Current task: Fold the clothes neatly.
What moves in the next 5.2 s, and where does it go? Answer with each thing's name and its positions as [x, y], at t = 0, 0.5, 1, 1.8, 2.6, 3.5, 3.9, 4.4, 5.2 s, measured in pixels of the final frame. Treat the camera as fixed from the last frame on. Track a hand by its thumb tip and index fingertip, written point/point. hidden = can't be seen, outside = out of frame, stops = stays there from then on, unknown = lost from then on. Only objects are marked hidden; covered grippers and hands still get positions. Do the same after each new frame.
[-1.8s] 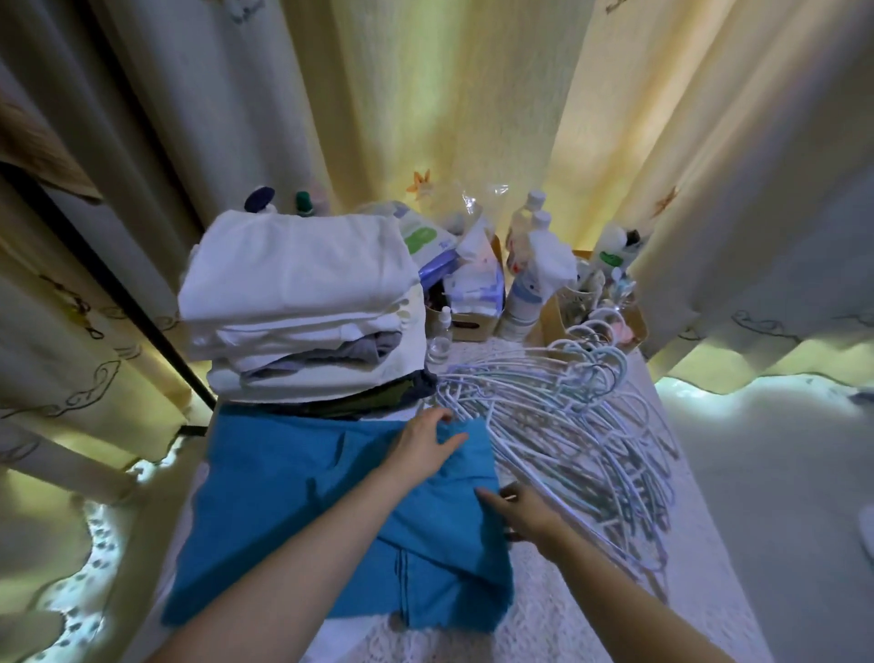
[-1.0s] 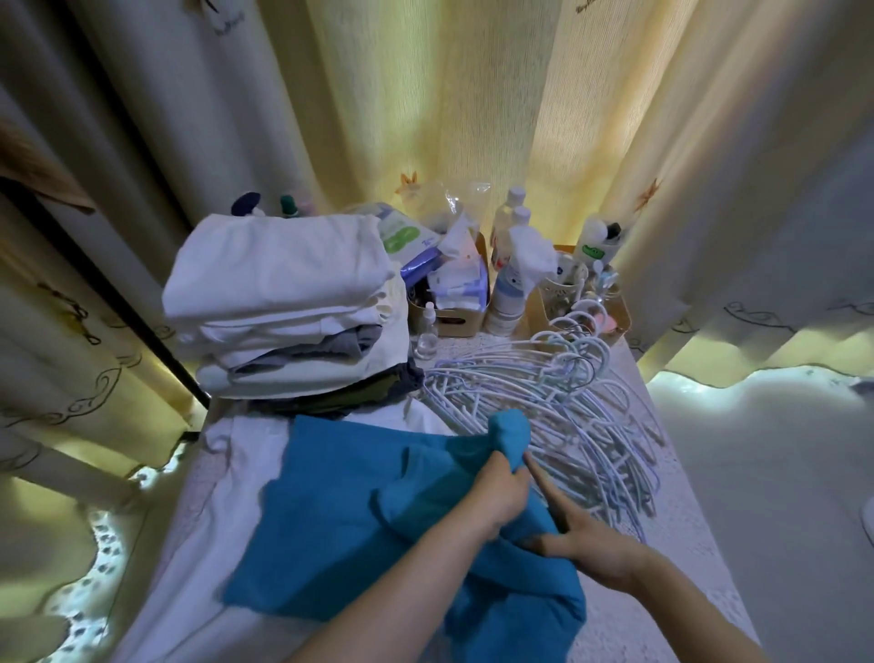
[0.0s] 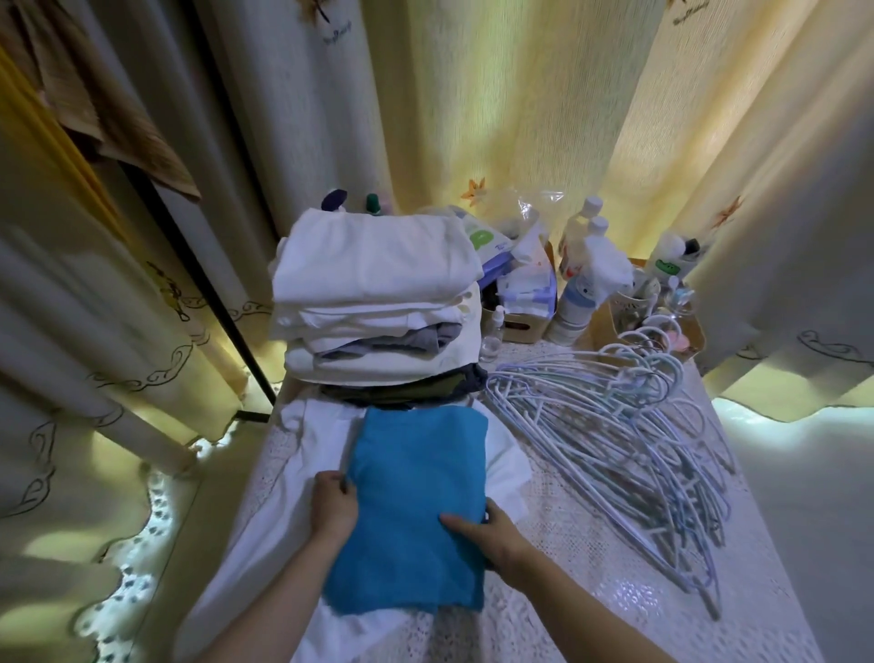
teal shirt: [412, 509] [484, 531] [501, 589] stops
white T-shirt: [294, 513] [294, 513] [294, 513] [325, 521] [293, 515] [312, 511] [306, 507] [266, 527] [231, 537]
left hand: [344, 488]/[343, 497] [385, 499]/[386, 453] [389, 524]/[385, 509] [366, 565]/[384, 543] [375, 454]/[406, 413] [384, 429]/[393, 430] [384, 477]/[387, 475] [378, 466]/[372, 461] [249, 355]/[222, 336]
right hand: [441, 519]/[457, 507] [530, 516]/[475, 499] [572, 493]/[548, 478] [454, 433]/[480, 430] [404, 457]/[407, 468] [408, 411]/[398, 411] [405, 387]/[399, 390] [373, 453]/[387, 459] [367, 268]/[390, 291]

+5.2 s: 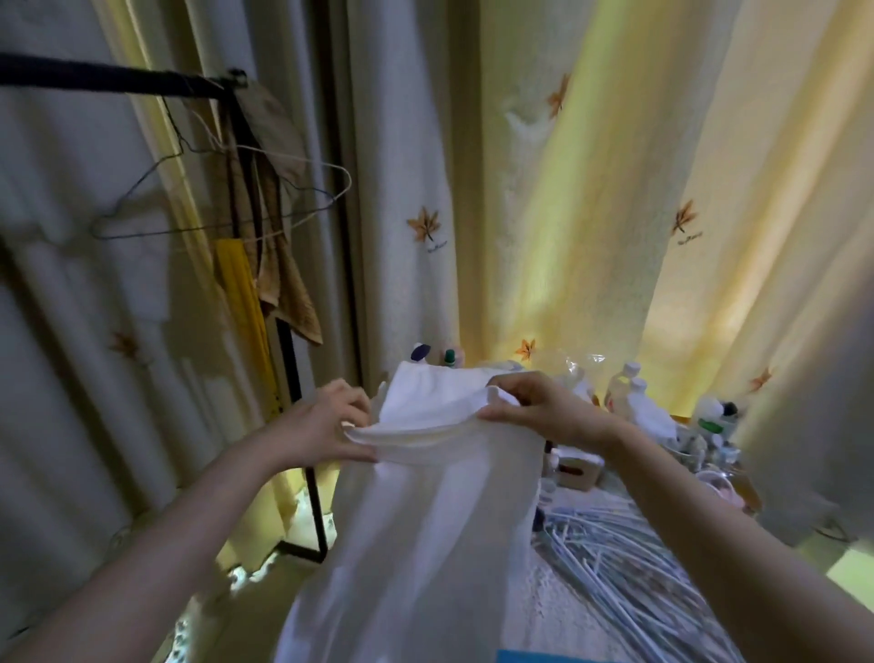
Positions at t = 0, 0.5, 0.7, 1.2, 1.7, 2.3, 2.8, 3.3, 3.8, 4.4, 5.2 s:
white T-shirt: [430, 547] [491, 474] [509, 445] [510, 478] [489, 501] [459, 420] [459, 404] [412, 432] [377, 452] outside outside
left hand: [379, 462]/[360, 446] [383, 343]/[389, 341] [389, 303]/[386, 291] [496, 308]/[508, 310] [525, 311]/[515, 322] [423, 386]/[419, 331] [320, 362]/[292, 343] [307, 385]/[340, 383] [314, 488]/[297, 440] outside outside/[497, 649]
right hand: [477, 406]/[490, 423] [629, 337]/[606, 340] [652, 281]/[651, 292] [516, 322]/[521, 340] [503, 322]/[496, 338] [464, 230]/[475, 232] [507, 218]/[537, 225] [496, 175]/[490, 196] [484, 290]/[467, 278] [621, 554]/[603, 553] outside

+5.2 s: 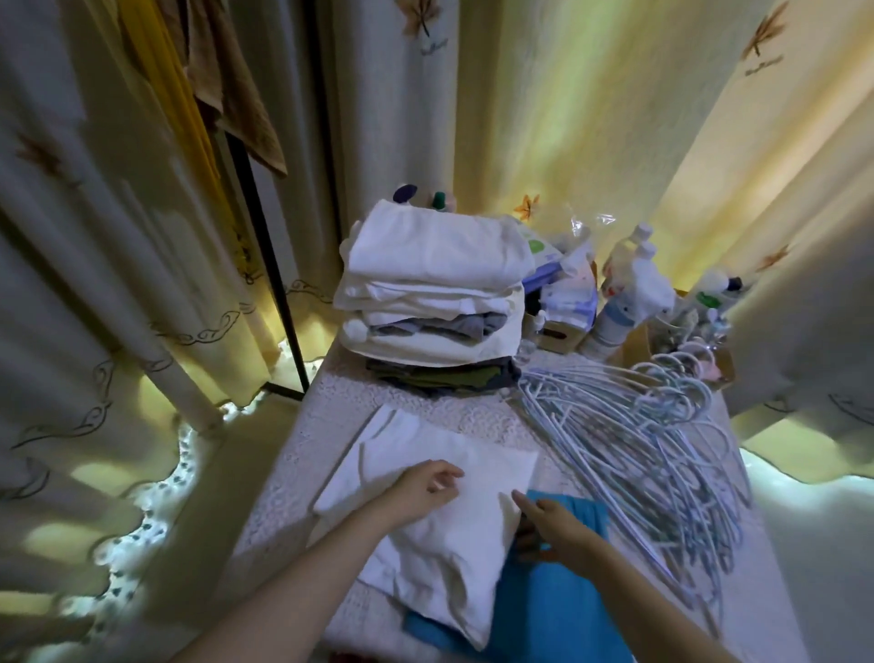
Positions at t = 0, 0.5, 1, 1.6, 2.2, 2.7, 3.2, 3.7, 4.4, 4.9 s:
teal shirt: [546, 599] [546, 599] [520, 578] [488, 495] [460, 512] [512, 504] stops
white T-shirt: [434, 519] [388, 496] [385, 487] [372, 529] [365, 450] [457, 476] stops
bundle of folded white clothes: [437, 253] [437, 253] [437, 253] [437, 253] [437, 253] [437, 253] [446, 243] [452, 236] [426, 236] [408, 182]
left hand: [455, 491]/[460, 479] [423, 437]/[401, 431] [369, 467]/[344, 456] [378, 480]/[369, 464] [355, 431]/[353, 423] [418, 391]/[416, 382] [459, 314]/[481, 241] [450, 245]/[468, 231] [440, 268]/[461, 233] [348, 130]/[351, 123]
right hand: [510, 497]/[516, 525] [399, 453]/[425, 422] [509, 557]/[523, 506] [498, 445]/[480, 433] [500, 503]/[515, 498] [554, 405]/[545, 403] [515, 331]/[506, 322] [507, 313]/[495, 305] [487, 198]/[448, 241] [472, 160]/[446, 154]

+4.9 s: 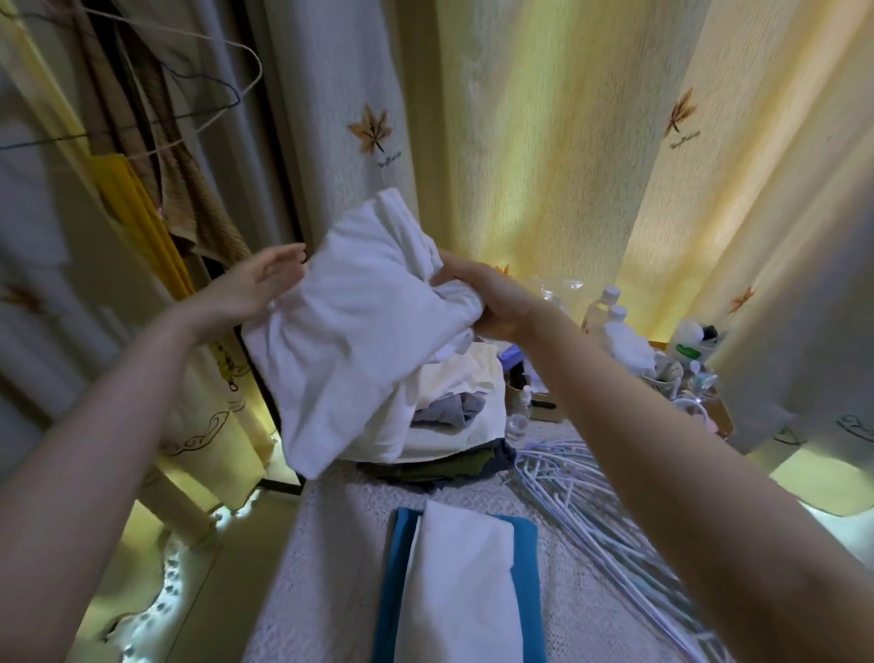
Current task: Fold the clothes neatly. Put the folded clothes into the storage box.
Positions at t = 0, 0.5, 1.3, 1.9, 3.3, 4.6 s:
teal shirt: [527, 591] [527, 591] [527, 591] outside hidden hidden
white T-shirt: [460, 585] [460, 585] [460, 585] outside hidden hidden
bundle of folded white clothes: [362, 328] [421, 541] [466, 580] [465, 583] hidden hidden
left hand: [309, 268]/[314, 252] [344, 479]/[367, 475] [429, 590]/[392, 562] [437, 593]/[390, 554] unknown
right hand: [428, 281]/[404, 276] [482, 428]/[446, 445] [505, 574]/[535, 548] [499, 574]/[535, 525] unknown

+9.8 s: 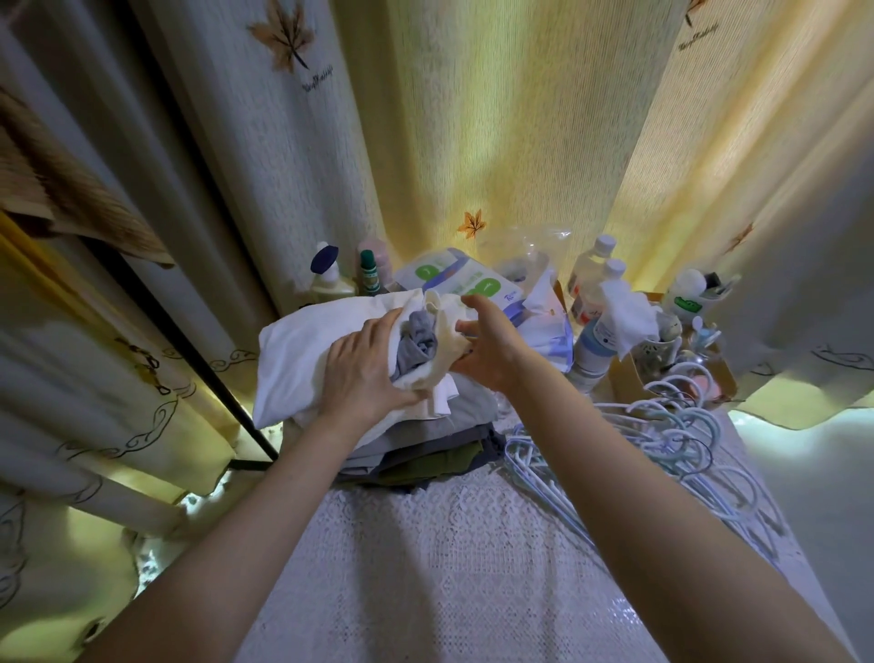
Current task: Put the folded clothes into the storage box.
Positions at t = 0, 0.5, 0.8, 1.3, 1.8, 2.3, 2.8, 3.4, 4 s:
bundle of folded white, gray and cream clothes: [362, 366] [357, 372] [352, 369] [355, 370] [346, 366] [355, 366] [357, 371] [291, 419] hidden
left hand: [428, 397]/[394, 312] [403, 352]/[373, 302] [393, 347]/[368, 304] [380, 346]/[364, 313] [413, 388]/[398, 342] [352, 406]/[389, 441] [279, 399]/[300, 393] [250, 407]/[248, 388] outside
right hand: [455, 301]/[442, 323] [478, 354]/[472, 355] [468, 344]/[460, 343] [462, 333]/[453, 349] [390, 327]/[427, 296] [432, 304]/[437, 289] [451, 354]/[451, 330] [413, 388]/[406, 340] outside

